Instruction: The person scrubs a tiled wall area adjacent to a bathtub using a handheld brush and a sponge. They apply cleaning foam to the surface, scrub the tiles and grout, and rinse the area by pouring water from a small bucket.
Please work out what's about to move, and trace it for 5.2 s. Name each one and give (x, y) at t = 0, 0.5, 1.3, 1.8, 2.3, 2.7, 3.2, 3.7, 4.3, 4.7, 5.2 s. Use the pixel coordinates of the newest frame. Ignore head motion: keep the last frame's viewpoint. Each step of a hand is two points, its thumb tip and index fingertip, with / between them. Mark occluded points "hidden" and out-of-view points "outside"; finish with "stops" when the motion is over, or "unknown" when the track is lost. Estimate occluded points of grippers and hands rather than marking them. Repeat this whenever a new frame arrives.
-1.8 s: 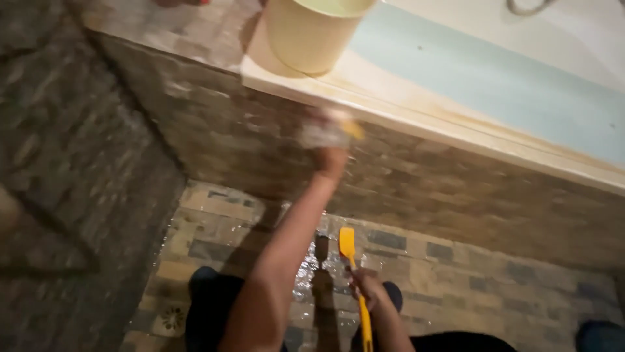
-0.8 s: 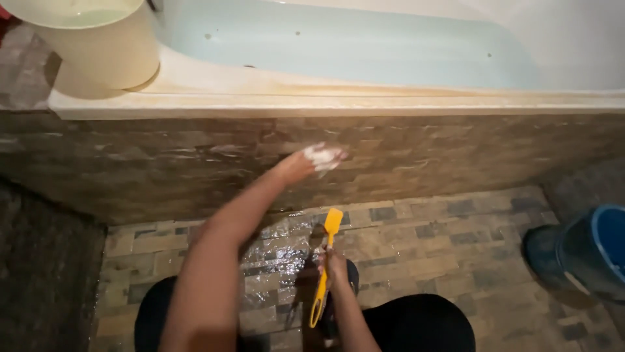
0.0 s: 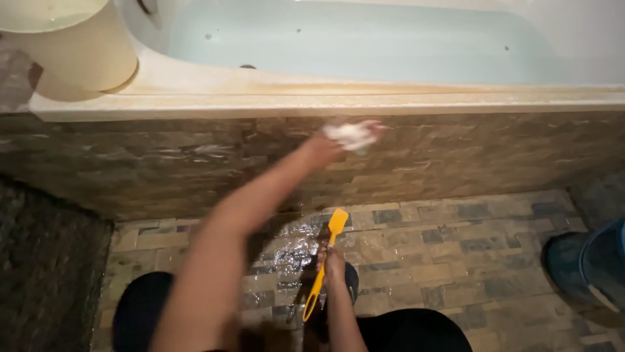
yellow long-handled brush with orange bristles: (325, 262) (326, 258) (337, 248) (337, 191) (310, 195) (286, 206) (332, 202) (333, 193) (289, 211) (286, 210) (336, 191)
soapy yellow sponge: (359, 145) (307, 167) (258, 178) (212, 189) (182, 218) (206, 207) (218, 197) (234, 188) (217, 182) (213, 179) (219, 182)
left hand: (352, 147)/(369, 137) (310, 160)/(314, 143) (338, 154)/(369, 163) (212, 174)/(207, 149) (180, 212)/(170, 187) (203, 201)/(193, 174) (217, 191)/(206, 165) (232, 181)/(221, 155) (216, 174)/(198, 147) (211, 171)/(194, 143) (218, 174)/(204, 148)
right hand: (329, 244)/(323, 243) (331, 241)/(324, 240) (343, 236)/(335, 235) (335, 185)/(327, 191) (313, 187)/(309, 186) (307, 190)/(305, 188) (331, 190)/(324, 192) (334, 181)/(330, 180) (310, 184)/(299, 193) (310, 183)/(301, 184) (345, 171)/(333, 179)

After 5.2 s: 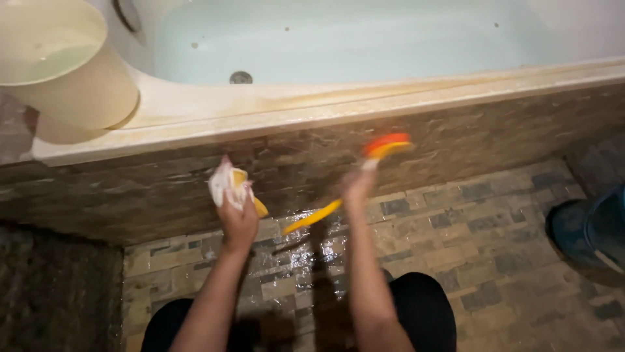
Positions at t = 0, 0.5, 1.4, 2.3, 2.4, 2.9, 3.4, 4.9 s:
yellow long-handled brush with orange bristles: (353, 186) (362, 177) (357, 190) (346, 180) (377, 181) (346, 181) (320, 199) (320, 192)
soapy yellow sponge: (248, 193) (259, 194) stops
left hand: (245, 184)/(230, 161) (255, 188)/(242, 164) (258, 191)/(245, 167) (257, 190)/(245, 166) (258, 192)/(246, 167) (258, 190)/(246, 166) stops
right hand: (361, 165)/(350, 174) (365, 167)/(361, 163) (356, 171)/(356, 171) (352, 165)/(352, 167) (365, 161)/(363, 163) (347, 161)/(342, 168) (328, 179)/(329, 173) (316, 180)/(319, 173)

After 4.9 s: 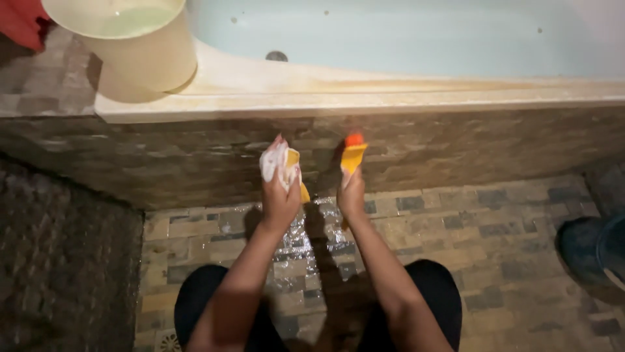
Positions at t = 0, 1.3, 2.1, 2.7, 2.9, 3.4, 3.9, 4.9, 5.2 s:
yellow long-handled brush with orange bristles: (349, 179) (313, 182) (309, 188) (302, 187) (339, 182) (402, 168) (424, 161) (464, 169) (388, 155)
soapy yellow sponge: (297, 175) (284, 176) (281, 179) (277, 181) (275, 183) (271, 183) (269, 183) (279, 180) (284, 182)
left hand: (295, 168)/(286, 142) (282, 170)/(267, 144) (278, 173)/(262, 147) (275, 175)/(256, 149) (272, 176)/(254, 151) (268, 175)/(249, 152) (267, 175)/(247, 150) (279, 173)/(264, 149) (283, 173)/(268, 150)
right hand: (347, 166)/(349, 159) (309, 178)/(310, 171) (306, 179)/(304, 172) (300, 175)/(297, 175) (327, 164)/(325, 169) (365, 146)/(371, 149) (371, 130)/(389, 147) (412, 136)/(422, 144) (359, 134)/(371, 145)

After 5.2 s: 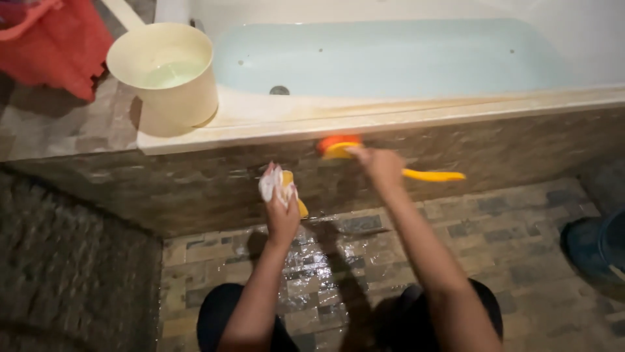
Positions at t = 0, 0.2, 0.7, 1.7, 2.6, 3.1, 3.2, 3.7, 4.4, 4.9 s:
yellow long-handled brush with orange bristles: (389, 166) (470, 176) (450, 172) (406, 184) (334, 197) (319, 197) (317, 188) (302, 186) (303, 210) (323, 221)
soapy yellow sponge: (293, 193) (288, 192) (288, 190) (281, 198) (277, 195) (269, 199) (263, 203) (241, 209) (248, 218) (256, 223)
left hand: (291, 185)/(278, 165) (288, 185)/(275, 165) (287, 186)/(276, 165) (277, 191)/(271, 171) (276, 189)/(259, 170) (267, 193)/(249, 171) (261, 196)/(244, 176) (240, 203)/(222, 184) (238, 206)/(239, 189) (259, 202)/(242, 185)
right hand: (360, 148)/(373, 159) (434, 141)/(441, 158) (418, 144)/(422, 160) (385, 167)/(383, 167) (337, 185)/(336, 195) (322, 183)/(318, 203) (320, 176)/(313, 198) (305, 177)/(297, 193) (302, 188)/(298, 193) (317, 193)/(314, 215)

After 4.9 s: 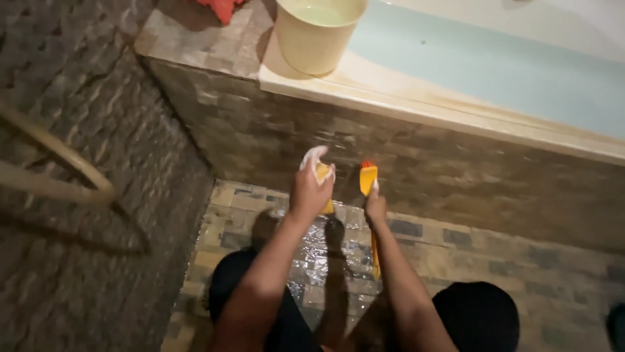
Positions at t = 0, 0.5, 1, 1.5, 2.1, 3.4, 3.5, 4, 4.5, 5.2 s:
yellow long-handled brush with orange bristles: (372, 210) (392, 281) (390, 231) (362, 208) (372, 188) (387, 207) (416, 207) (407, 206) (386, 198) (439, 203)
soapy yellow sponge: (325, 186) (325, 171) (326, 162) (342, 196) (347, 183) (360, 179) (360, 175) (363, 179) (354, 176) hidden
left hand: (333, 168)/(324, 147) (363, 131)/(376, 105) (353, 147)/(372, 126) (339, 183)/(330, 137) (344, 171)/(341, 129) (356, 166)/(355, 123) (356, 166)/(356, 124) (364, 174)/(357, 140) (354, 169)/(350, 150) (350, 160)/(352, 135)
right hand: (376, 181)/(364, 201) (380, 244)/(377, 244) (390, 231)/(384, 238) (366, 203)/(359, 208) (372, 184)/(365, 186) (397, 199)/(389, 197) (423, 200)/(414, 201) (424, 198)/(414, 199) (405, 184)/(401, 184) (447, 192)/(436, 194)

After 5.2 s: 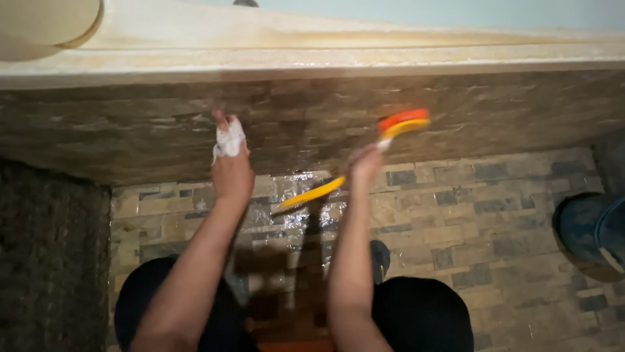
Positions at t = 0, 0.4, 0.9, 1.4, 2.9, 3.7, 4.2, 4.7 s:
yellow long-handled brush with orange bristles: (361, 163) (364, 166) (353, 172) (326, 181) (255, 213) (148, 200) (191, 200) (220, 199)
soapy yellow sponge: hidden hidden (211, 182) (214, 183) (208, 245) (148, 226) (185, 228) (203, 226)
small cream bucket with dipper handle: (44, 20) (44, 20) (44, 20) (44, 20) (44, 20) outside outside (265, 23)
left hand: (243, 150)/(234, 120) (240, 153)/(240, 120) (241, 158)/(250, 122) (242, 155)/(249, 120) (226, 219)/(205, 196) (144, 182)/(154, 181) (190, 187)/(197, 187) (221, 196)/(223, 184)
right hand: (366, 149)/(355, 154) (371, 150)/(357, 159) (361, 155)/(354, 161) (351, 159)/(343, 166) (252, 209)/(248, 212) outside outside (282, 3)/(287, 6)

